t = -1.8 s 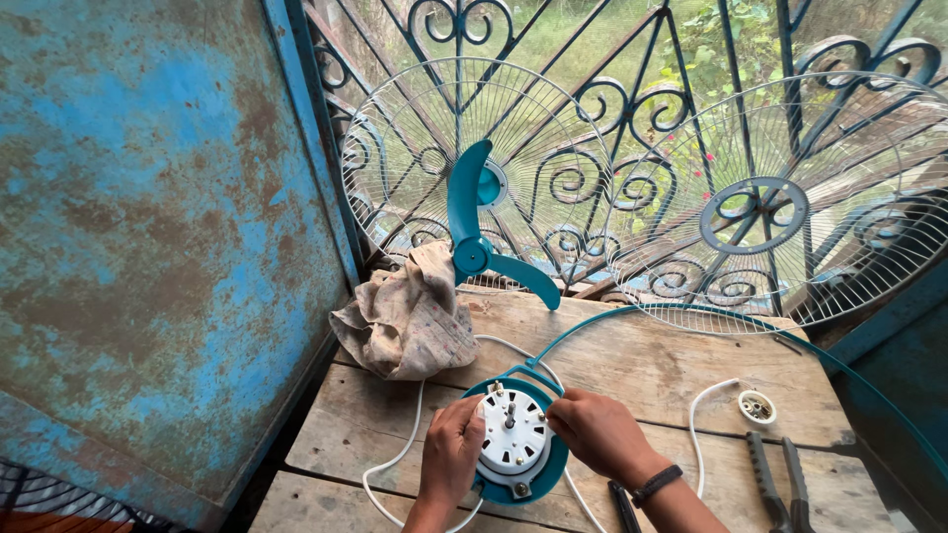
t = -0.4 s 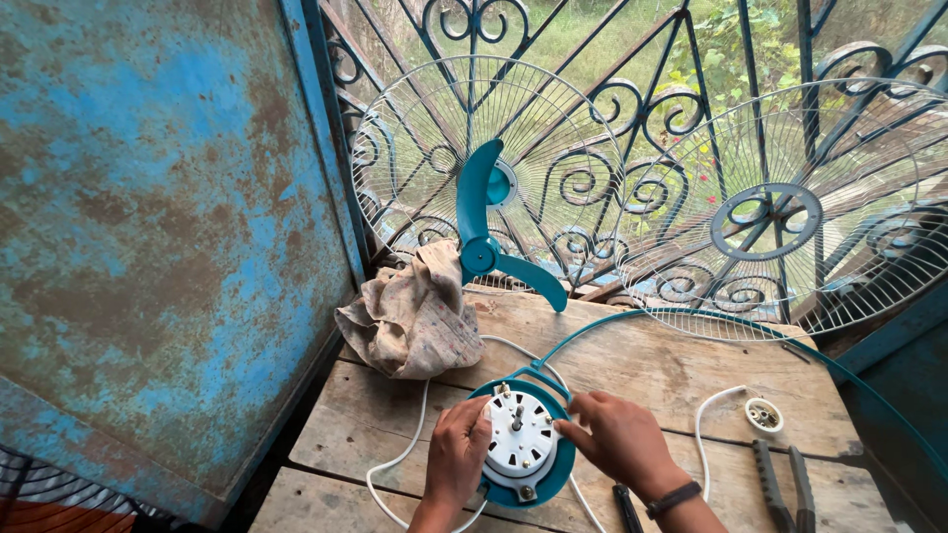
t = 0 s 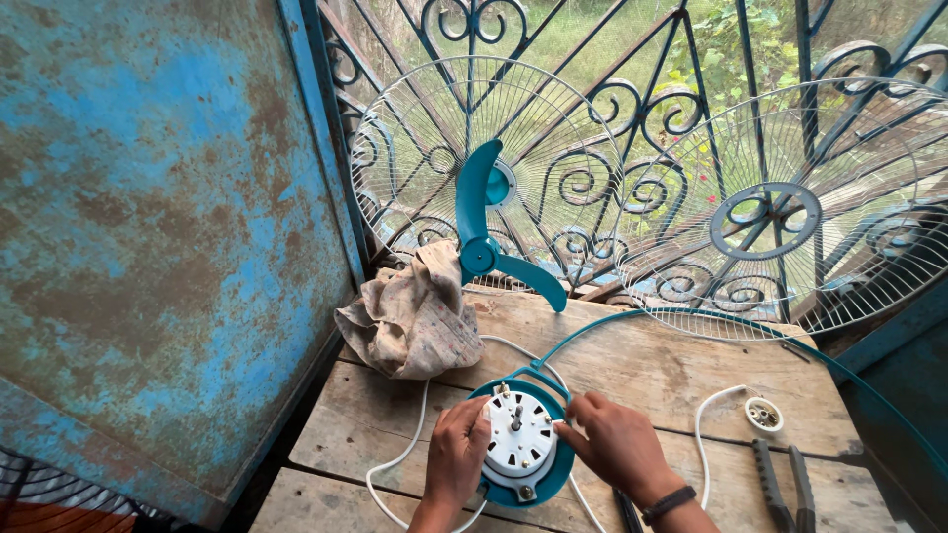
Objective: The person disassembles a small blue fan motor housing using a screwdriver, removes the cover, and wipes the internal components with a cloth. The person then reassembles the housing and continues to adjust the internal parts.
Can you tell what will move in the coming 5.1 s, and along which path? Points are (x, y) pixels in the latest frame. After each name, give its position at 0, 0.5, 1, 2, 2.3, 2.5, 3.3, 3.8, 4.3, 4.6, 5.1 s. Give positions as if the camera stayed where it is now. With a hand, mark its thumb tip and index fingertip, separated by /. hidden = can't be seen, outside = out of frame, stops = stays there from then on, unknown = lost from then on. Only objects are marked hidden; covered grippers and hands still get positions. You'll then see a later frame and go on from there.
right hand: (558, 430)/(571, 421) (561, 439)/(555, 417) (559, 428)/(579, 428) (562, 429)/(557, 424) (565, 428)/(592, 444) (565, 426)/(567, 415) (559, 431)/(556, 426) (560, 431)/(572, 431) (556, 429)/(556, 418) (558, 435)/(557, 424) (559, 429)/(563, 423)

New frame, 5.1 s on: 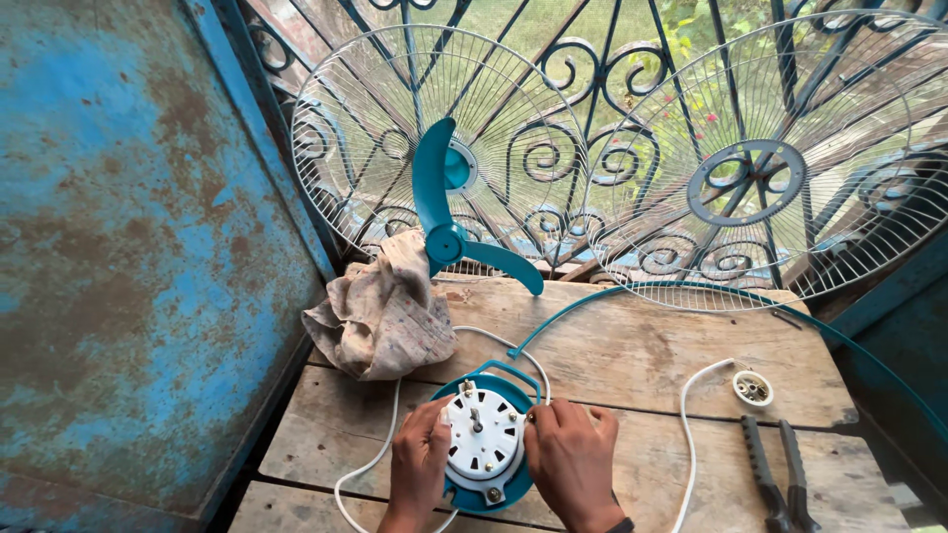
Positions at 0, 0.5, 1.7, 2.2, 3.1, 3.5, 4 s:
blue fan motor housing with white motor: (483, 440) (482, 442) (456, 443) (470, 451) (480, 411) (480, 424) (475, 420)
stained beige cloth: (382, 315) (382, 315) (172, 397) (439, 503) (511, 478) (573, 479) (501, 489)
left hand: (444, 420)/(451, 399) (440, 420)/(444, 401) (194, 255)/(221, 244) (479, 438)/(489, 422) (455, 436)/(469, 412) (470, 456)/(476, 458) (467, 401)/(491, 389)
right hand: (527, 425)/(532, 419) (532, 441)/(536, 421) (455, 469)/(457, 388) (599, 475)/(589, 469) (573, 456)/(564, 437) (652, 445)/(620, 415) (516, 450)/(507, 434)

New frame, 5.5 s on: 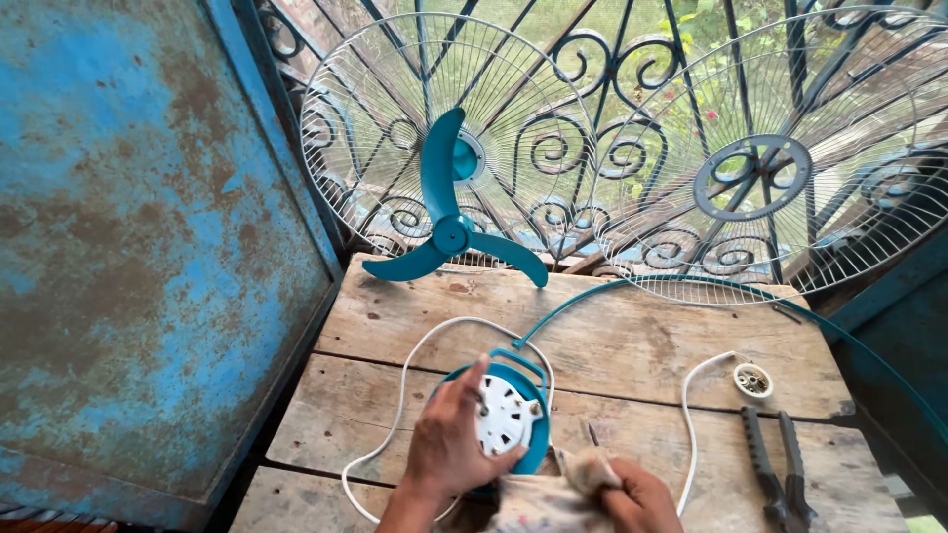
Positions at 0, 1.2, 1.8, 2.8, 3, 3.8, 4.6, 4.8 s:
blue fan motor housing with white motor: (501, 419) (483, 403) (442, 404) (463, 421) (464, 426) (461, 435) (470, 439) (470, 446)
stained beige cloth: (551, 497) (506, 500) (489, 482) (488, 482) (494, 486) (494, 465) (529, 474) (546, 479)
left hand: (521, 448)/(479, 352) (503, 426)/(443, 337) (404, 387)/(371, 354) (410, 387)/(427, 386) (415, 387)/(422, 386) (440, 394)/(420, 381) stops
right hand: (608, 495)/(591, 475) (428, 517)/(418, 489) (506, 467)/(516, 439) (505, 473)/(507, 463) (506, 490)/(511, 479) (515, 436)/(511, 415) (567, 455)/(551, 441) (559, 483)/(560, 486)

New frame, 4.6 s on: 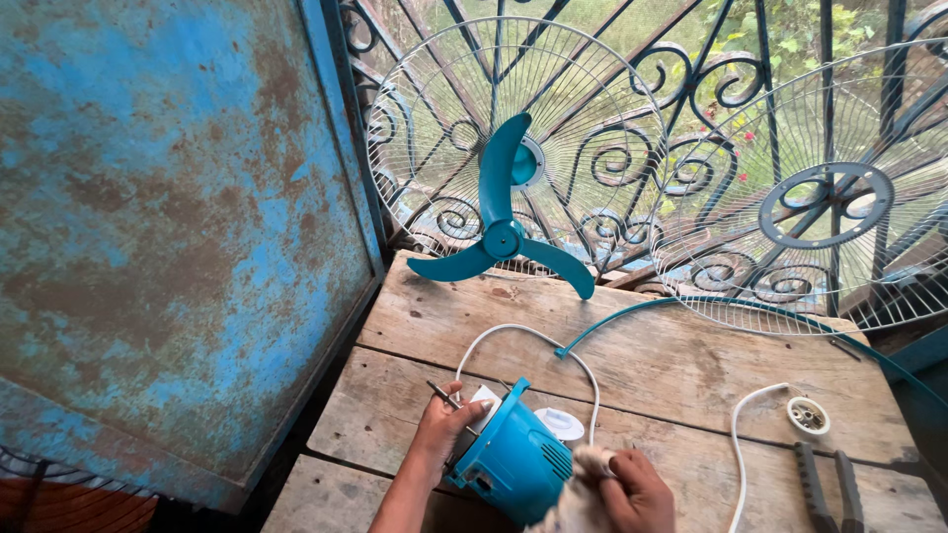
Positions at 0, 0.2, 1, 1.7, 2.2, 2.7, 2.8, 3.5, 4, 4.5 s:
blue fan motor housing with white motor: (508, 452) (508, 459) (468, 444) (477, 450) (499, 445) (513, 407) (506, 393) (517, 385) (545, 416) (544, 422)
black-handled screwdriver: (654, 497) (654, 497) (654, 497) (654, 497) (654, 497) (647, 491) (651, 468) (655, 505) stops
left hand: (481, 404)/(457, 388) (480, 407)/(461, 383) (427, 443)/(453, 416) (426, 435)/(458, 411) (441, 410)/(447, 377) (493, 391)/(469, 323) (490, 379)/(467, 303) (512, 381)/(492, 299) (553, 440)/(546, 362) (550, 448)/(545, 360)
right hand: (607, 479)/(590, 463) (592, 506)/(593, 510) (536, 466)/(528, 437) (541, 460)/(539, 462) (644, 457)/(643, 446) (638, 496)/(653, 479) (644, 472)/(649, 453) (540, 404)/(543, 386) (578, 411)/(562, 378) (606, 396)/(598, 386)

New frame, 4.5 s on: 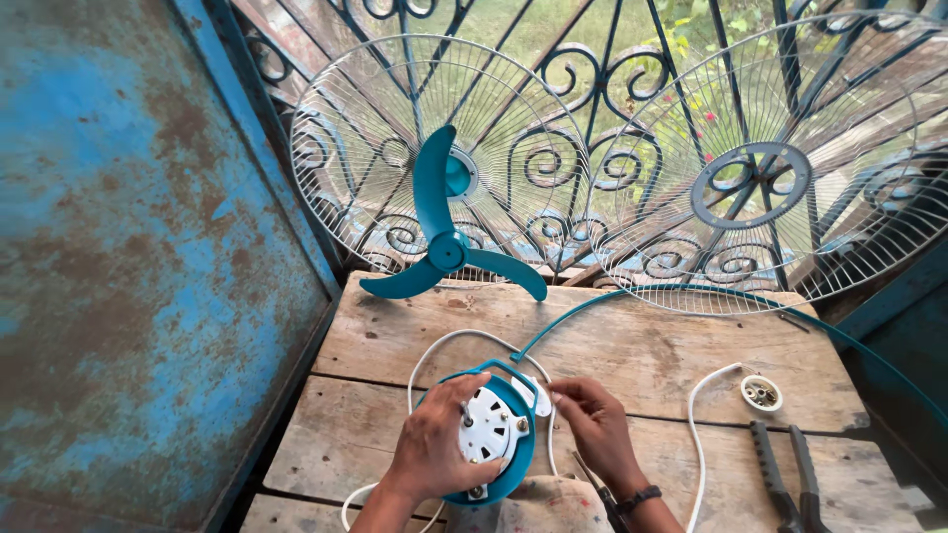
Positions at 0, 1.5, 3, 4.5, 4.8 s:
small metal screw: (547, 386) (516, 420) stops
left hand: (498, 461)/(484, 372) (490, 422)/(476, 395) stops
right hand: (557, 398)/(549, 388) (519, 424)/(536, 419) (523, 430)/(514, 405) (522, 428)/(522, 410) (524, 432)/(503, 397)

